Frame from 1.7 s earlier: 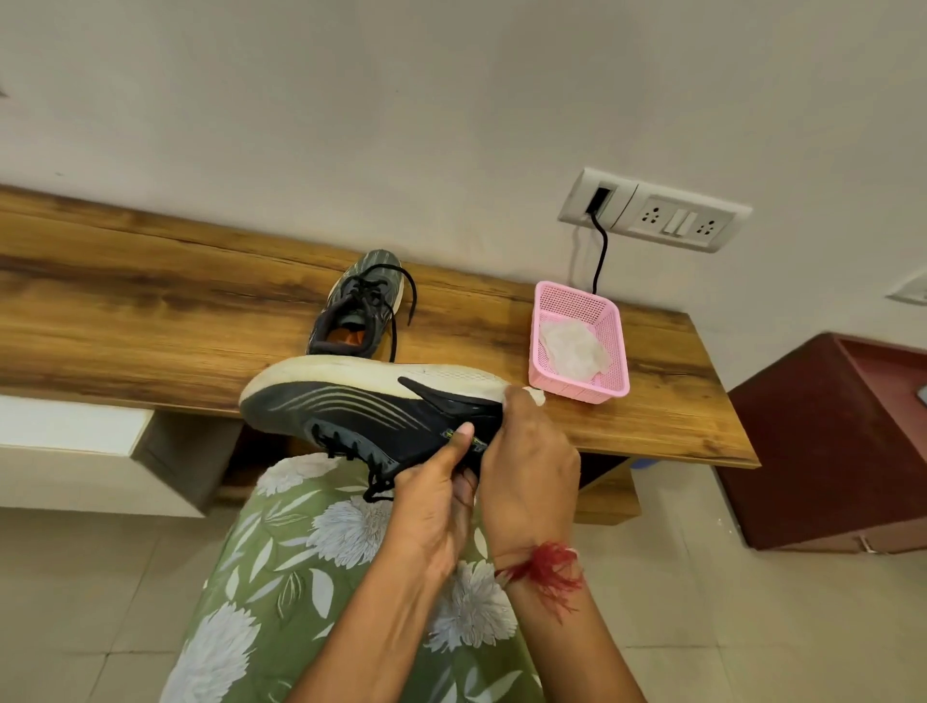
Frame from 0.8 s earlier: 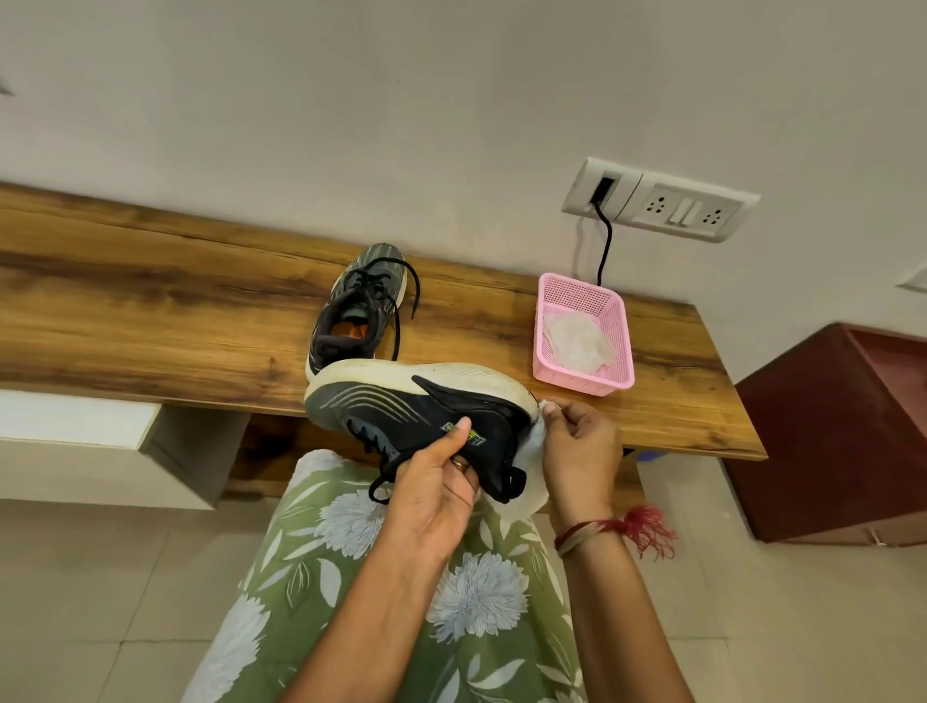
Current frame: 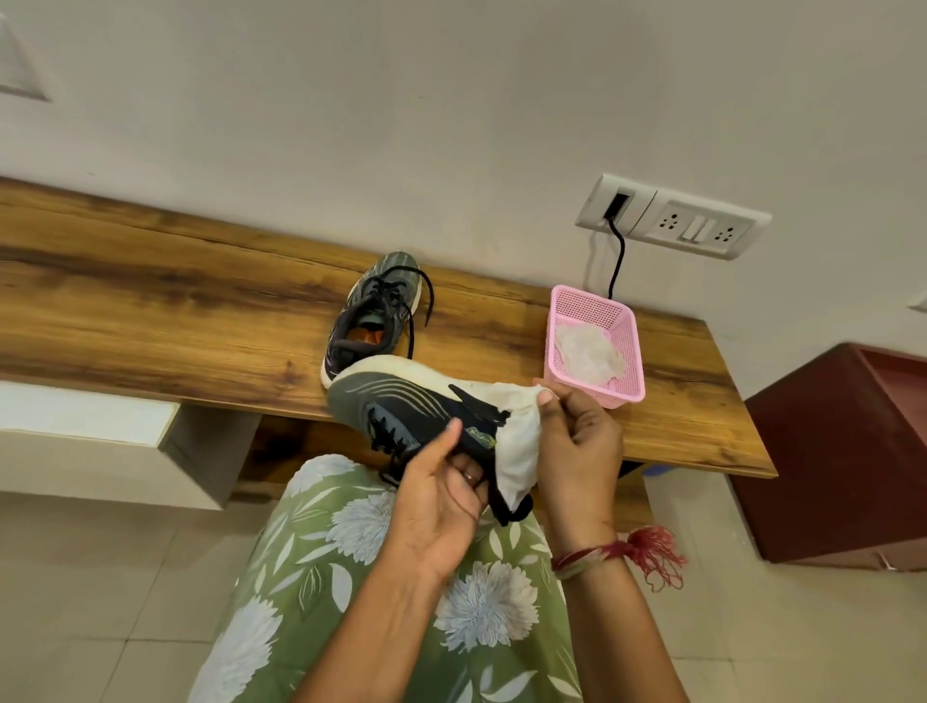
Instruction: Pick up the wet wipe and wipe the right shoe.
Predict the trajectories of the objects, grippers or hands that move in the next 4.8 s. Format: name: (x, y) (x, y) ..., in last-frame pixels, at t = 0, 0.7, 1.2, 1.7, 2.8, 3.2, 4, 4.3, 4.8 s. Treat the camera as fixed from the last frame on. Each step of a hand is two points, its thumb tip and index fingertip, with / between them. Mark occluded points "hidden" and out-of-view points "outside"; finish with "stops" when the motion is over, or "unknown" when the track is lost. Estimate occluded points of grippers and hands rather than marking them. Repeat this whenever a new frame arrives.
black and grey sneaker with green logo: (432, 415) (414, 399) (417, 389) (411, 390) (437, 393) (453, 420) (459, 408) (461, 408) (458, 417)
white wet wipe: (516, 435) (530, 444) (571, 499) (548, 434) (584, 376) (540, 337) (470, 291) (470, 288) (463, 299)
left hand: (469, 424)/(482, 416) (418, 402)/(458, 396) (433, 403)/(465, 390) (434, 403)/(457, 382) (463, 417)/(451, 403) (456, 423)/(461, 407) (469, 438)/(463, 422) (469, 434)/(455, 420) (446, 419)/(472, 407)
right hand: (542, 391)/(532, 374) (560, 400)/(545, 391) (572, 438)/(558, 450) (566, 418)/(557, 414) (633, 338)/(618, 333) (555, 298)/(548, 274) (490, 292)/(460, 275) (488, 284)/(462, 269) (489, 336)/(466, 317)

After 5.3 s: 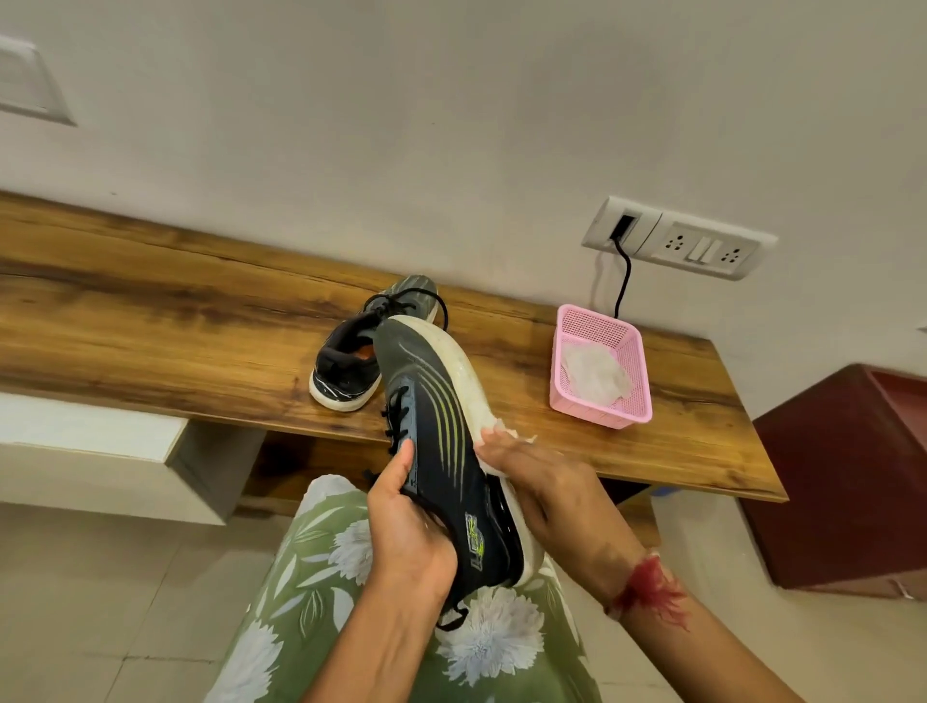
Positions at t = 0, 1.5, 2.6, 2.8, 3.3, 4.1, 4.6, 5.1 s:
white wet wipe: (500, 433) (577, 496) (477, 349) (480, 418) (489, 400) (489, 427) (518, 418) (551, 547)
right hand: (510, 477)/(475, 445) (595, 457)/(556, 471) (499, 365)/(472, 348) (503, 445)/(467, 422) (496, 411)/(476, 381) (504, 469)/(473, 435) (533, 454)/(502, 418) (563, 603)/(531, 554)

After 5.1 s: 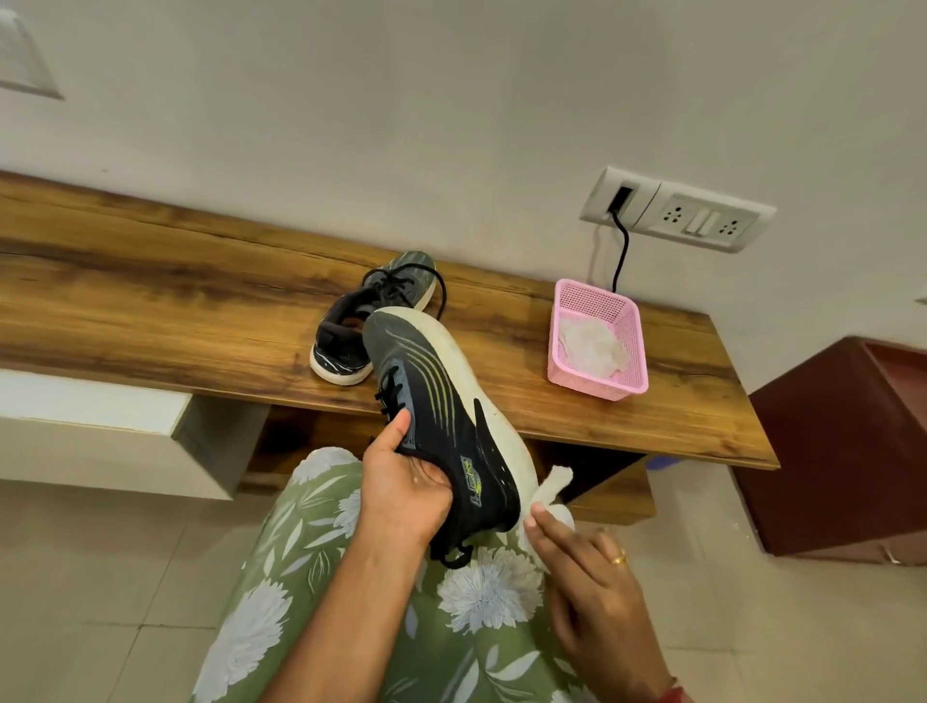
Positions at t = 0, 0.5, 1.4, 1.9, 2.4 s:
white wet wipe: (547, 504) (533, 513) (518, 467) (557, 504) (517, 529)
right hand: (559, 555)/(528, 511) (549, 545)/(524, 490) (532, 516)/(499, 477) (567, 512)/(545, 470) (521, 554)/(509, 546)

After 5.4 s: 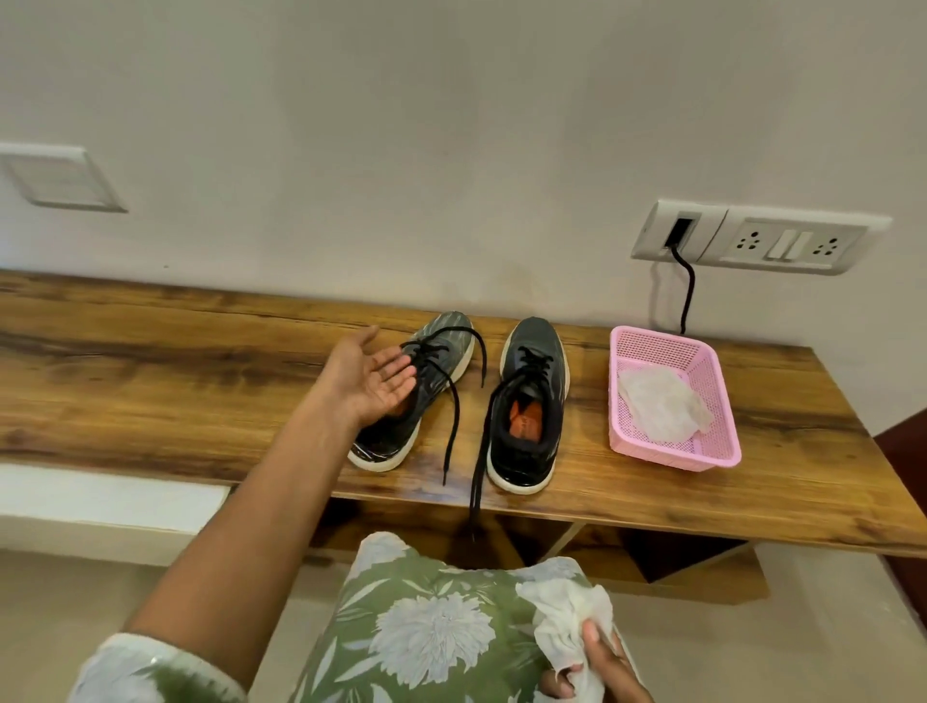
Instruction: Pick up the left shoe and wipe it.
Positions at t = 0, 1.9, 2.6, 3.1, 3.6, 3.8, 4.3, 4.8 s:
black and grey sneaker: (417, 388) (422, 365) (442, 448) (474, 451) (431, 482) (436, 497) (475, 511) (515, 523)
white wet wipe: hidden (567, 628) (586, 667) outside (665, 559) (613, 570) (531, 649) (598, 547)

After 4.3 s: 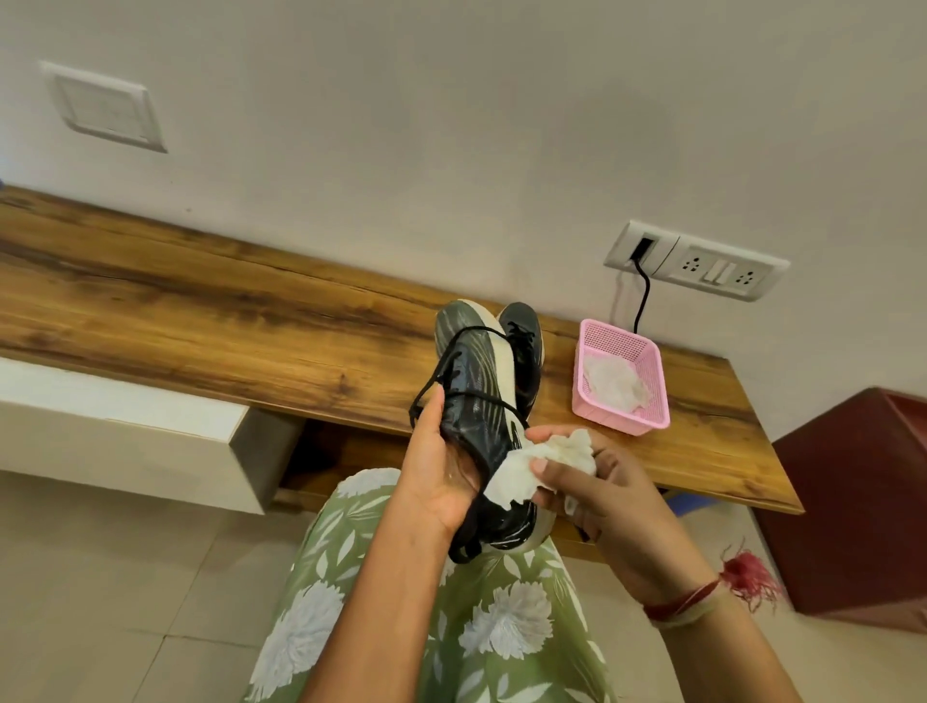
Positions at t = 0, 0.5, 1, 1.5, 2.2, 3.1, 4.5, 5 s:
black and grey sneaker: (481, 420) (514, 430) (510, 434) (507, 440) (512, 446) (496, 426) (481, 422) (476, 416)
white wet wipe: (539, 467) (576, 434) (554, 418) (533, 383) (500, 304) (545, 432) (509, 497) (488, 485)
left hand: (450, 382)/(497, 395) (477, 387)/(523, 405) (466, 389)/(522, 411) (450, 381)/(522, 412) (451, 383)/(525, 419) (458, 402)/(500, 403) (443, 407)/(487, 407) (443, 401)/(481, 404)
right hand: (534, 466)/(525, 437) (574, 418)/(544, 367) (555, 411)/(534, 343) (540, 386)/(528, 322) (507, 322)/(487, 262) (564, 455)/(538, 407) (547, 524)/(509, 461) (516, 532)/(475, 463)

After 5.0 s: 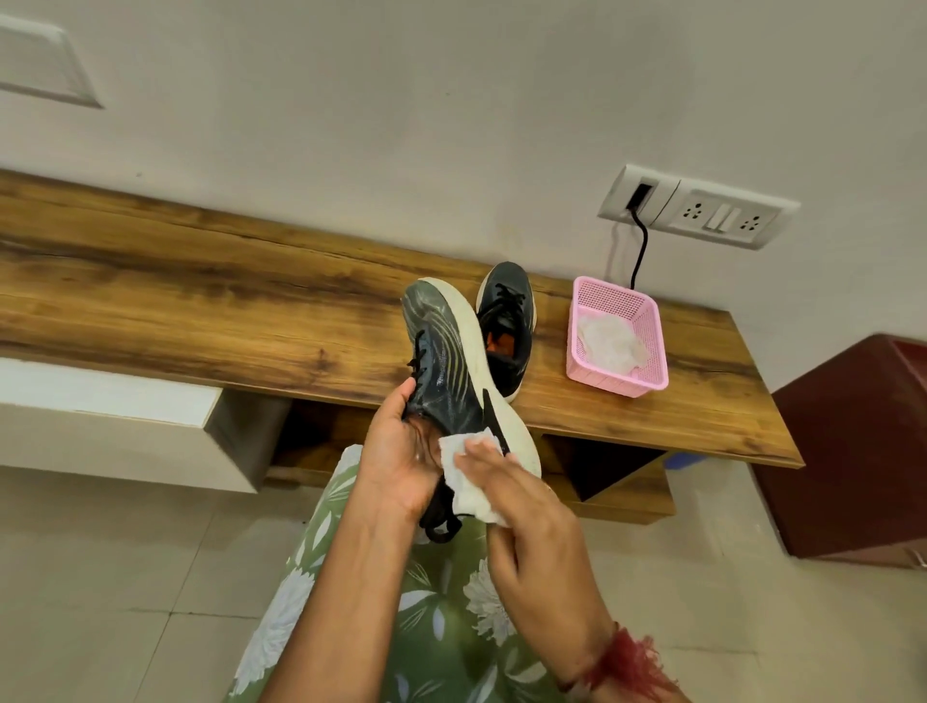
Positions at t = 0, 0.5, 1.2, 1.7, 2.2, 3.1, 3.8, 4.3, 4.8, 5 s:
black and grey sneaker: (459, 391) (456, 386) (465, 394) (475, 393) (471, 388) (447, 355) (460, 380) (463, 380) (466, 386) (462, 394)
white wet wipe: (471, 470) (493, 473) (538, 408) (561, 398) (563, 397) (470, 437) (456, 501) (484, 477) (496, 486) (495, 523)
left hand: (422, 376)/(464, 377) (473, 394)/(486, 386) (445, 367)/(479, 369) (454, 372)/(477, 370) (449, 362)/(474, 360) (480, 391)/(493, 375) (445, 374)/(474, 364) (459, 379)/(483, 370) (445, 367)/(482, 363) (428, 355)/(467, 348)
right hand: (502, 519)/(456, 447) (514, 488)/(471, 436) (549, 433)/(535, 374) (544, 399)/(538, 374) (548, 398)/(537, 375) (494, 480)/(469, 406) (493, 538)/(453, 465) (517, 523)/(489, 445) (536, 495)/(505, 447) (538, 546)/(502, 476)

